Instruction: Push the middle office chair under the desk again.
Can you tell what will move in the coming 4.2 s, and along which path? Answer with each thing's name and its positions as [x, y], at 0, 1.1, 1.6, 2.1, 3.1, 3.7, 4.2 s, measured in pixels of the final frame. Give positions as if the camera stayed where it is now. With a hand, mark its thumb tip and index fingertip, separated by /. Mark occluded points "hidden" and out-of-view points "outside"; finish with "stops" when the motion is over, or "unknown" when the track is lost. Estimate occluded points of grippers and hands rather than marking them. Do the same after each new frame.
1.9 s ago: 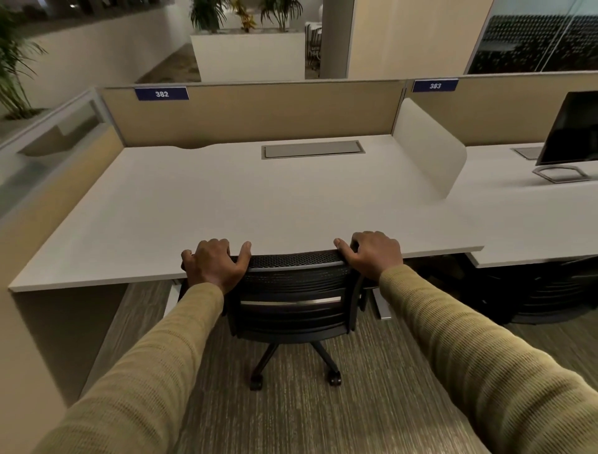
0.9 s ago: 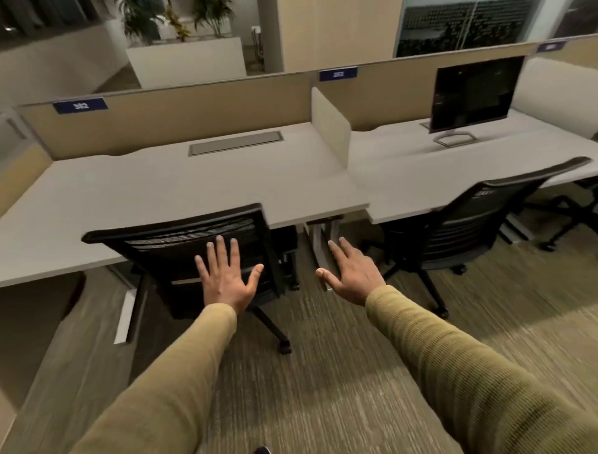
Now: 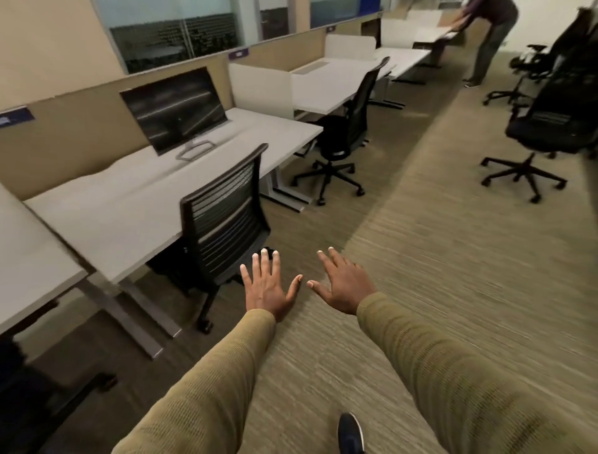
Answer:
black mesh-back office chair: [220, 239] [220, 239] [220, 239] [230, 238] [256, 252] [272, 241] [261, 232]
left hand: [301, 273]/[276, 251] [355, 186]/[327, 184] [306, 166]/[279, 165] [217, 169]/[191, 178] [253, 181]/[243, 203] [269, 163]/[265, 185] [249, 155]/[240, 176]
right hand: [312, 279]/[324, 249] [365, 183]/[362, 169] [328, 167]/[319, 152] [251, 157]/[241, 144] [298, 164]/[289, 158] [313, 151]/[305, 146] [295, 144]/[287, 139]

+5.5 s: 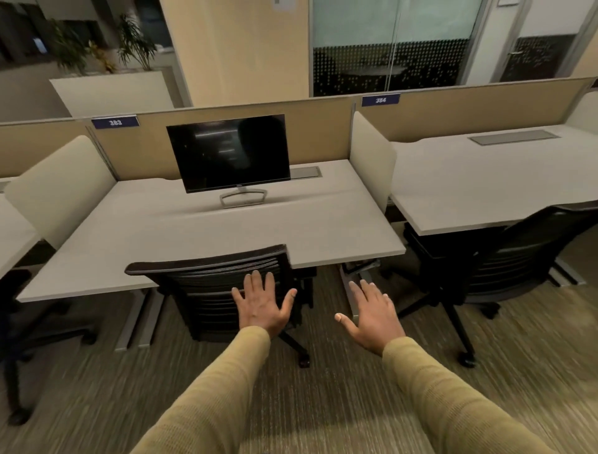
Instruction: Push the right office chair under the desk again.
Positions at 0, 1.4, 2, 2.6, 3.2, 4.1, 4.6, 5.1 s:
black mesh-back office chair: [505, 262] [505, 262] [508, 264] [501, 260] [520, 264] [573, 269] [560, 251] [561, 251]
left hand: [292, 290]/[267, 272] [574, 189]/[541, 189] [595, 194]/[544, 211] [568, 186]/[542, 203] outside/[589, 220] outside outside outside
right hand: [337, 310]/[354, 278] outside outside outside outside outside outside outside

